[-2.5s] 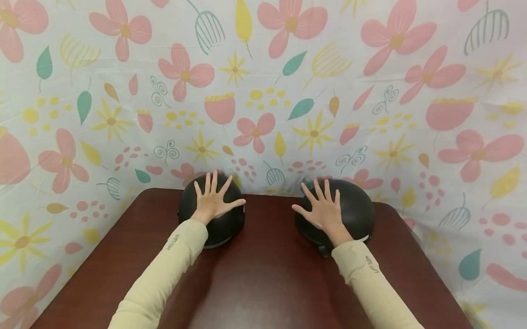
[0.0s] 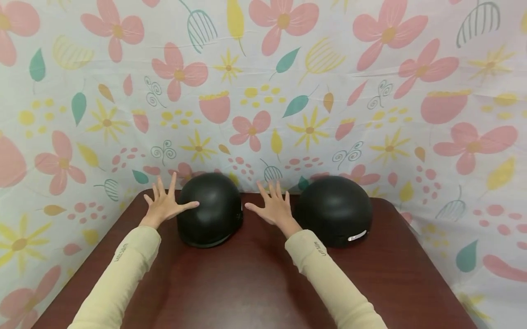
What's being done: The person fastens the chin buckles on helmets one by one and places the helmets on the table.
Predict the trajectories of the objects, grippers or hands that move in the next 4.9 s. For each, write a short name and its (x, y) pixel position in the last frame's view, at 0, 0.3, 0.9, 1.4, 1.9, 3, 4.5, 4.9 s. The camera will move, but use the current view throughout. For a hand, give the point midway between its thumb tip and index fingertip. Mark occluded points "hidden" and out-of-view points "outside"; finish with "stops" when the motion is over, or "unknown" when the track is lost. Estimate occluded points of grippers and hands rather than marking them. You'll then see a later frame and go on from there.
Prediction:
left hand: (194, 187) (189, 194) (192, 201) (193, 201) (193, 203) (192, 209) (194, 206) (196, 201)
right hand: (260, 193) (251, 194) (236, 198) (228, 198) unknown

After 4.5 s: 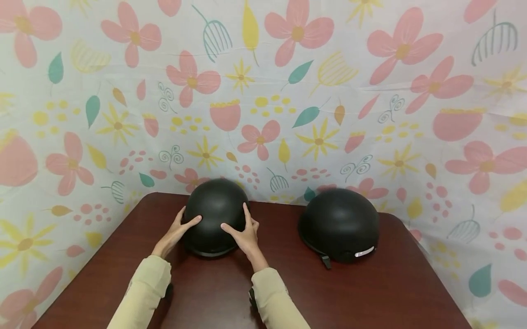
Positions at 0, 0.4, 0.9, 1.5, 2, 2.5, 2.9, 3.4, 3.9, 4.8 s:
black helmet with grey straps: (216, 217) (217, 215) (219, 209) (221, 208) (225, 208) (232, 206) (238, 205) (235, 205) stops
left hand: (199, 211) (201, 206) (205, 199) (207, 199) (215, 199) (221, 197) (229, 194) (231, 194) (237, 201) (236, 198)
right hand: (243, 213) (245, 213) (251, 213) (254, 208) (251, 198) (261, 200) (268, 201) (259, 192) (254, 198) (255, 196)

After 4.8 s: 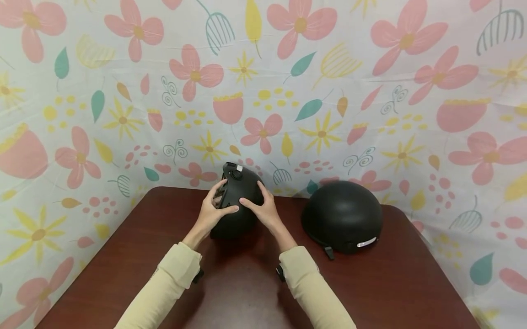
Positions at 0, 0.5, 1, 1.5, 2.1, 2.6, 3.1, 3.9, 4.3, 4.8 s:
left hand: (240, 192) (240, 194) (244, 195) (251, 203) (256, 215) (253, 218) (234, 218) (220, 205) stops
right hand: (259, 189) (257, 190) (257, 186) (256, 182) (263, 190) (266, 193) (273, 201) (279, 204) (284, 204) (283, 199)

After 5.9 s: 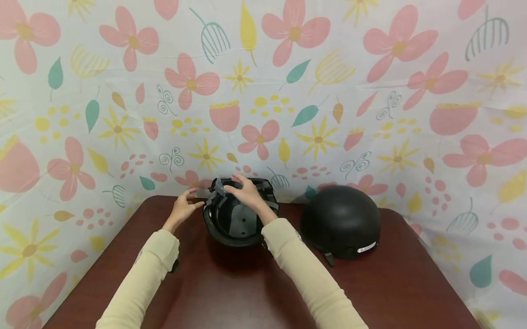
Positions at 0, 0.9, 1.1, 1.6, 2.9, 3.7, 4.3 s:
left hand: (207, 195) (217, 203) (217, 205) (216, 208) (220, 196) stops
right hand: (238, 179) (232, 194) (230, 197) (226, 205) (232, 199) (231, 204) (232, 204)

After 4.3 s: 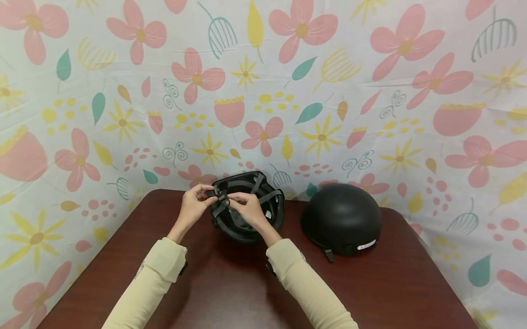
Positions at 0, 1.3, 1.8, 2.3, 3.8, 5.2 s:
left hand: (224, 193) (232, 194) (235, 199) (235, 204) (240, 208) (239, 210)
right hand: (235, 200) (239, 200) (241, 203) (240, 207) (244, 211) (244, 210)

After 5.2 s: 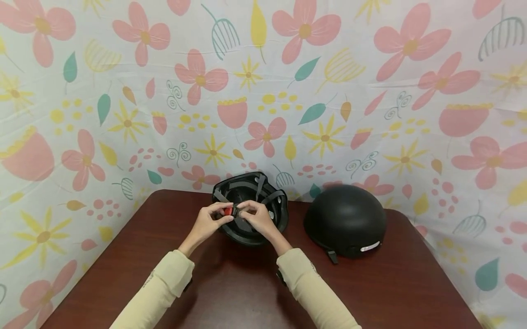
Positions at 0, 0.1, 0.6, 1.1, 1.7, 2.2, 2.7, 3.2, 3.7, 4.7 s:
left hand: (242, 211) (242, 213) (241, 216) (228, 210) (230, 210) (229, 206) (224, 204) (222, 205) (224, 207) (231, 207)
right hand: (246, 211) (247, 211) (251, 209) (269, 198) (289, 197) (290, 202) (287, 208) (282, 216) (278, 221) (277, 211)

